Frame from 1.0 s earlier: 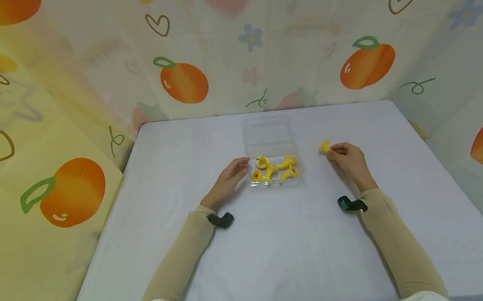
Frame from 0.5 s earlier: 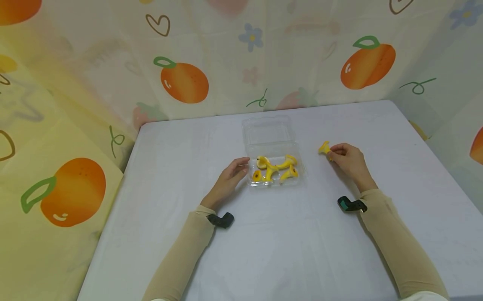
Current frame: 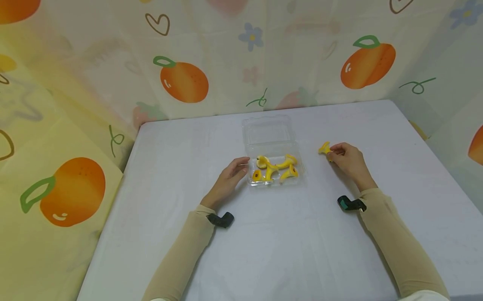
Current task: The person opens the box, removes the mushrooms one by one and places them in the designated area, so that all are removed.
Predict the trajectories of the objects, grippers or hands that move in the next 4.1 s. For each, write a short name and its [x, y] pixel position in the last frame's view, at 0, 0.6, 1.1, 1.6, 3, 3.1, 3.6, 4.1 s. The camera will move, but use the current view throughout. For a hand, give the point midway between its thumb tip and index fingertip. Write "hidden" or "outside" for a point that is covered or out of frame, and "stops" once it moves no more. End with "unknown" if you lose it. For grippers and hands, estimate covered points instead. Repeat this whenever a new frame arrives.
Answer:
right hand: [324, 152] [324, 152] [325, 152] [329, 150] [320, 127] [318, 125] [310, 119] [301, 115]

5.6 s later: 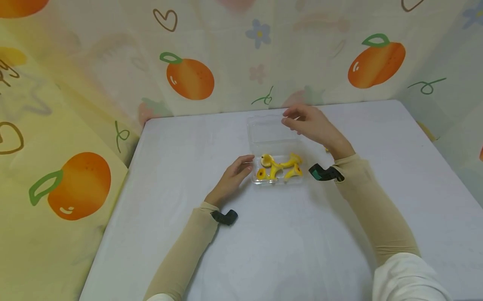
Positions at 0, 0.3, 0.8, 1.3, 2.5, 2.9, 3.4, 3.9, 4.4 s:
right hand: [278, 119] [274, 124] [267, 132] [264, 139] [258, 151] [257, 153] [258, 158] stops

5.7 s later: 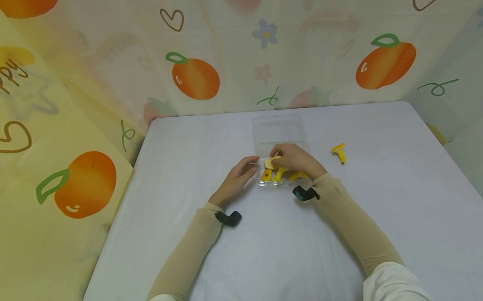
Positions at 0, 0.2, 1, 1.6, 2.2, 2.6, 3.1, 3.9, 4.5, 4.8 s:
yellow toy mushroom: [272, 163] [273, 163] [272, 160] [272, 157] [275, 154] [279, 150] [285, 146] [296, 138] [306, 133] [312, 131]
right hand: [267, 160] [269, 160] [270, 158] [268, 156] [271, 153] [276, 150] [281, 146] [293, 138] [302, 133] [308, 131]

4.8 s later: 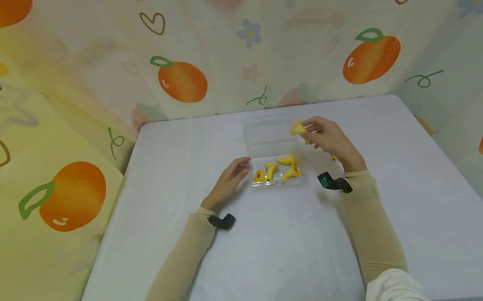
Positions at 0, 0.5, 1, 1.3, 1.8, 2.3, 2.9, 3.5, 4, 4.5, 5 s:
yellow toy mushroom: [300, 130] [310, 126] [317, 123] [321, 121] [330, 120] [338, 118] [345, 117] [349, 120] [353, 122] [355, 125] [352, 129]
right hand: [297, 130] [307, 126] [314, 124] [318, 122] [328, 120] [335, 119] [341, 118] [345, 120] [350, 122] [351, 124] [348, 128]

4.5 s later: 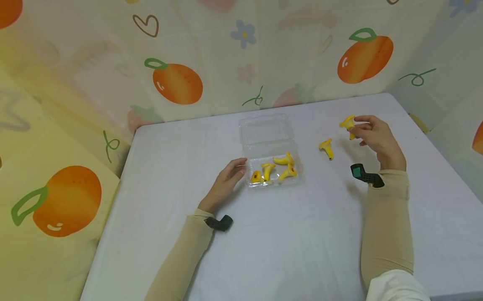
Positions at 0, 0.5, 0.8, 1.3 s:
right hand: [346, 123] [343, 128] [342, 130] [342, 134]

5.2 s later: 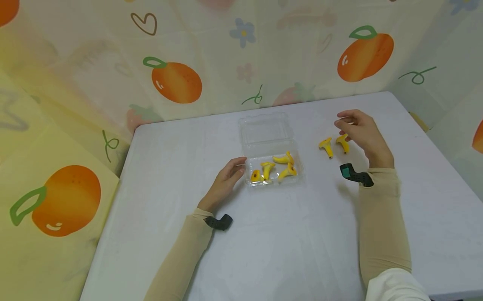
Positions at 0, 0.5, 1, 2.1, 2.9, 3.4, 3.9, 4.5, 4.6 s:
right hand: [331, 119] [317, 122] [302, 126] [279, 137] [265, 151] [261, 156] [259, 159] stops

